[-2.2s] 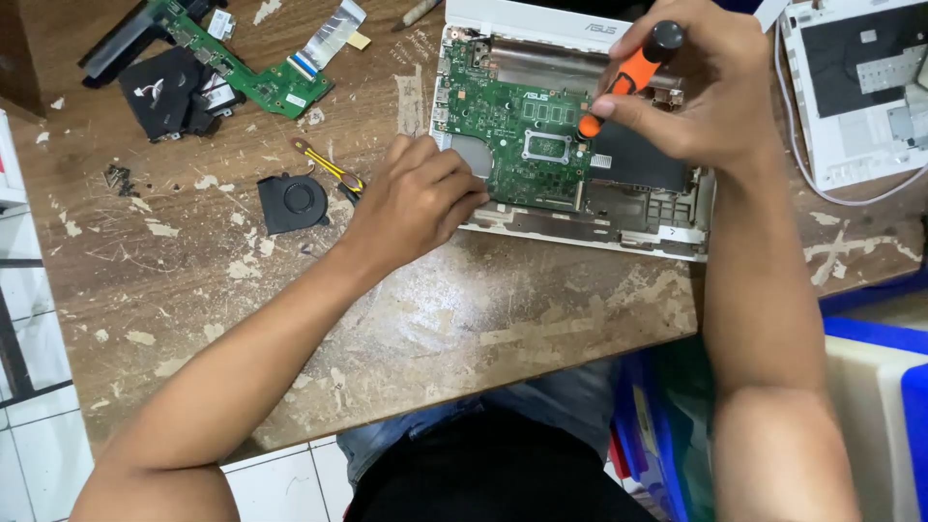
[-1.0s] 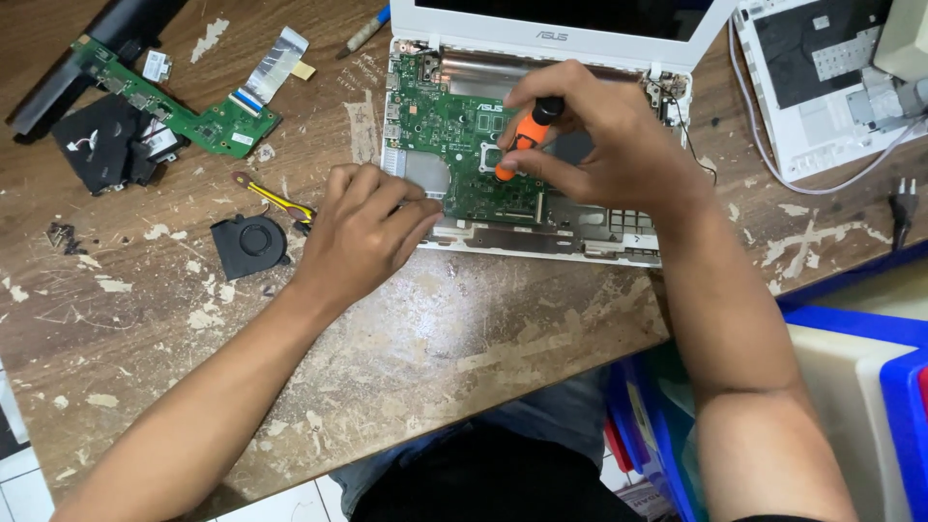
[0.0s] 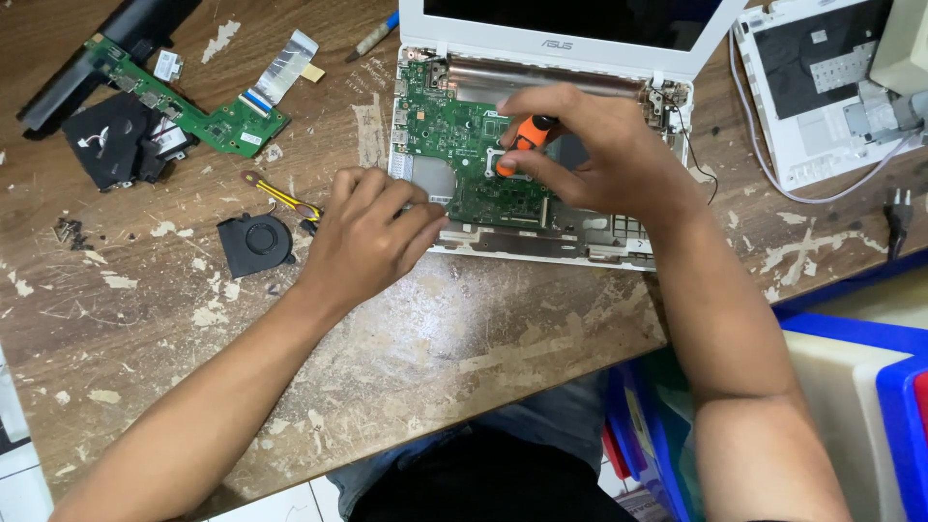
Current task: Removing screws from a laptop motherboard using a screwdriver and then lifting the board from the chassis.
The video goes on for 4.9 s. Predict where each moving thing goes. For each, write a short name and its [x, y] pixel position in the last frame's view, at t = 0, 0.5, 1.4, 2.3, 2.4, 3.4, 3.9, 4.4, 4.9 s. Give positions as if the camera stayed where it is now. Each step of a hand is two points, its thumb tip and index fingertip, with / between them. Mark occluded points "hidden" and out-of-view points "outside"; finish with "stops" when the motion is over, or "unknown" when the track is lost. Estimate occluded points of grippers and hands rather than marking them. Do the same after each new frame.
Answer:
left hand: [446, 223]/[437, 211] [465, 267]/[445, 209] [472, 247]/[447, 200] stops
right hand: [501, 171]/[506, 116] [505, 169]/[511, 111] [508, 150]/[512, 89] [503, 160]/[500, 100] [500, 160]/[501, 100] [490, 163]/[503, 77] [488, 159]/[487, 98] [490, 167]/[489, 95] [500, 166]/[487, 95]

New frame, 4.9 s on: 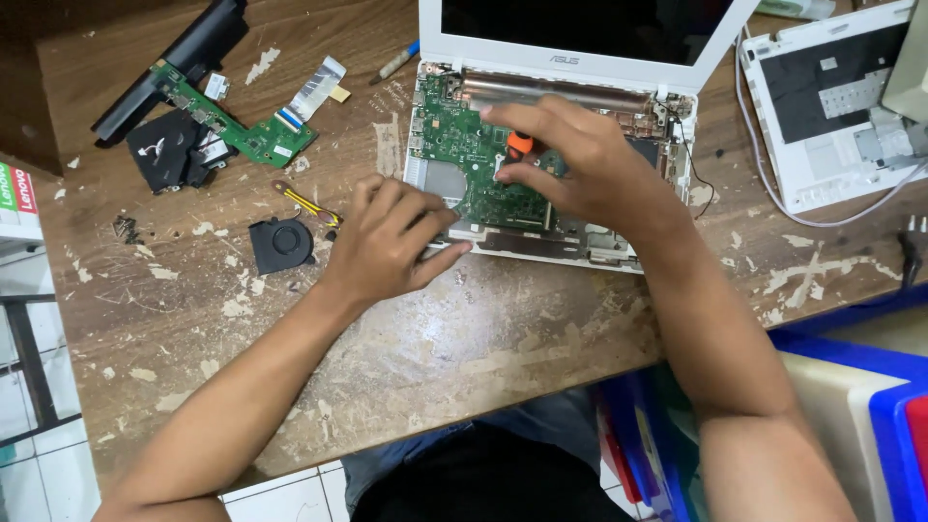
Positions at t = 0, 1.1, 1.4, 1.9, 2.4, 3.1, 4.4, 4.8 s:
left hand: [472, 249]/[457, 219] [470, 249]/[457, 240] stops

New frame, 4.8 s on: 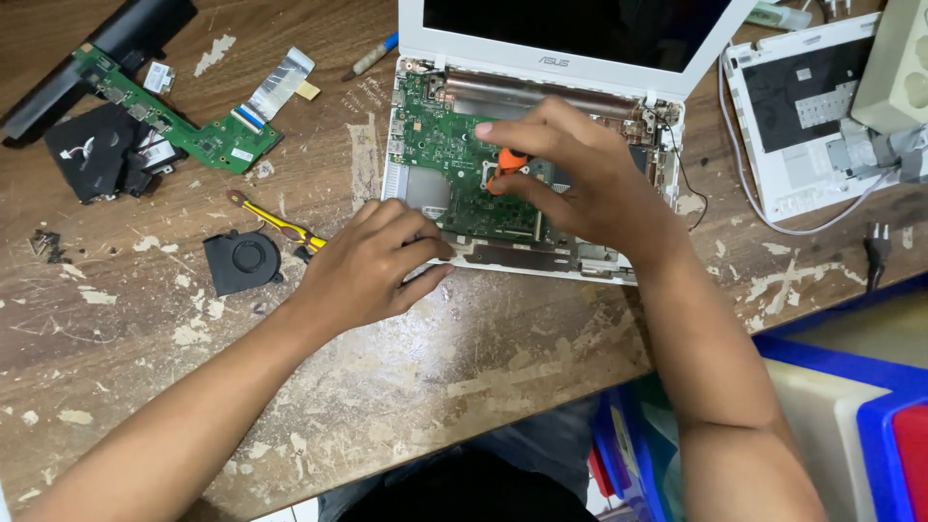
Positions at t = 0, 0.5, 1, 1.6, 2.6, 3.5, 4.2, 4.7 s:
orange and black screwdriver: [508, 164] [513, 161] [508, 164] [513, 160] [511, 162] [514, 162] [520, 138] [502, 161]
left hand: [451, 272]/[446, 255] [452, 271]/[448, 254] [452, 272]/[448, 253] [453, 271]/[448, 254] [451, 272]/[446, 255] [487, 293]/[488, 267] [773, 511]/outside [746, 466]/[682, 505]
right hand: [492, 185]/[485, 135] [508, 181]/[491, 126] [495, 193]/[482, 137] [510, 183]/[490, 124] [499, 191]/[488, 127] [506, 188]/[493, 123] [512, 159]/[511, 78] [498, 186]/[487, 124]

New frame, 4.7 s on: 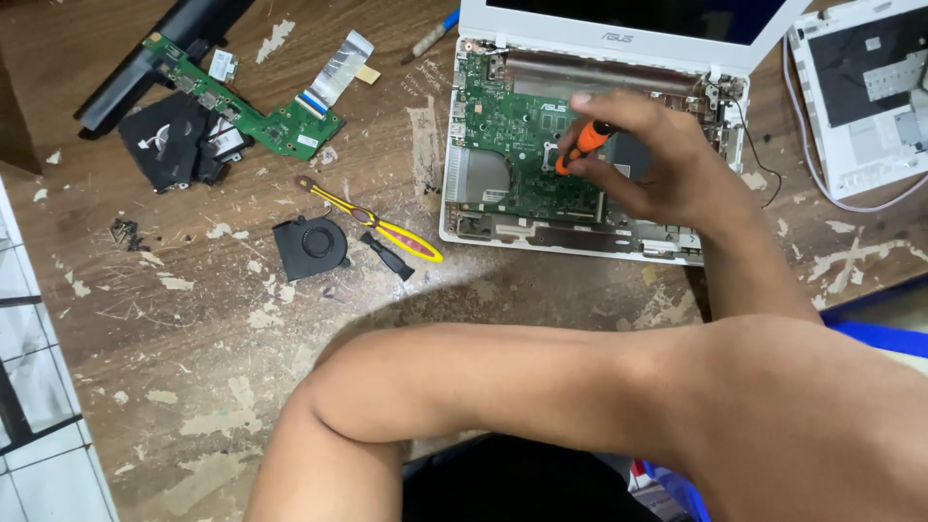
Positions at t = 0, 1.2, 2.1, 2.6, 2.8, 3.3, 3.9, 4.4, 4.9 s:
left hand: [862, 442]/[800, 479] [567, 178]/[561, 111] [565, 188]/[575, 111] [572, 180]/[579, 110] [574, 187]/[576, 105] [571, 185]/[573, 112] [559, 185]/[573, 106] stops

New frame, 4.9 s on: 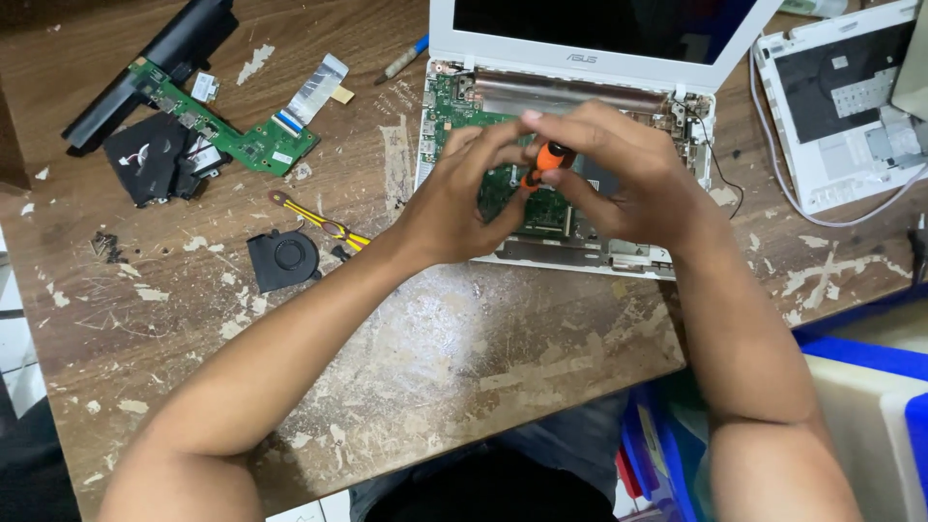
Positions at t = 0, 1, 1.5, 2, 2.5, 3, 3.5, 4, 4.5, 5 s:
left hand: [529, 202]/[533, 118] [531, 205]/[531, 121] [523, 200]/[530, 121] [527, 198]/[533, 122] [526, 198]/[530, 123] [529, 199]/[529, 116] [489, 176]/[507, 122] [329, 23]/outside [293, 8]/outside [348, 58]/[393, 34]
right hand: [543, 174]/[532, 122] [540, 181]/[531, 131] [539, 180]/[529, 125] [541, 175]/[537, 117] [537, 180]/[536, 116] [541, 177]/[532, 126] [534, 184]/[525, 130] [535, 189]/[523, 141] stops

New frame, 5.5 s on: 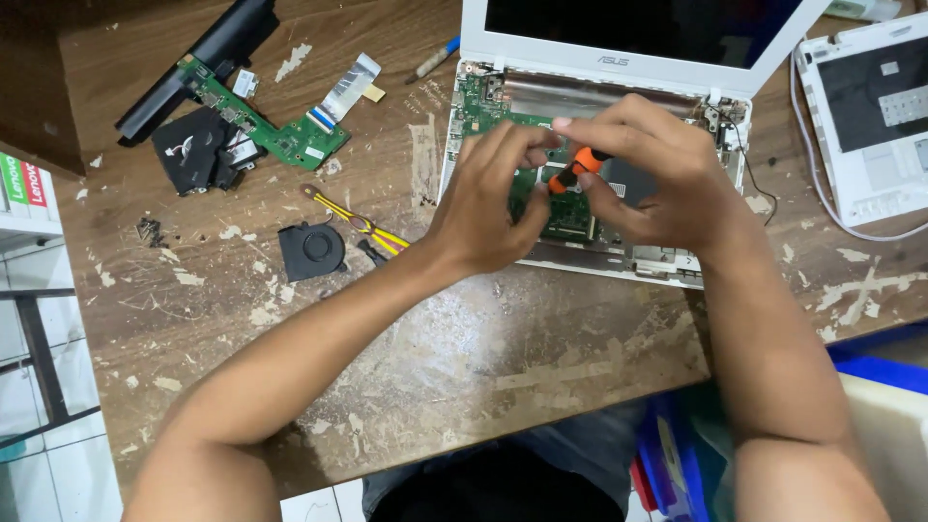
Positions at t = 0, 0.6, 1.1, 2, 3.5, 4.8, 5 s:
left hand: [539, 191]/[554, 152] [549, 199]/[560, 164] [300, 3]/outside outside unknown
right hand: [578, 166]/[560, 126] [569, 180]/[556, 142] [566, 183]/[560, 139] [566, 176]/[560, 134] [568, 188]/[566, 134] [569, 179]/[565, 126] [557, 191]/[556, 139]

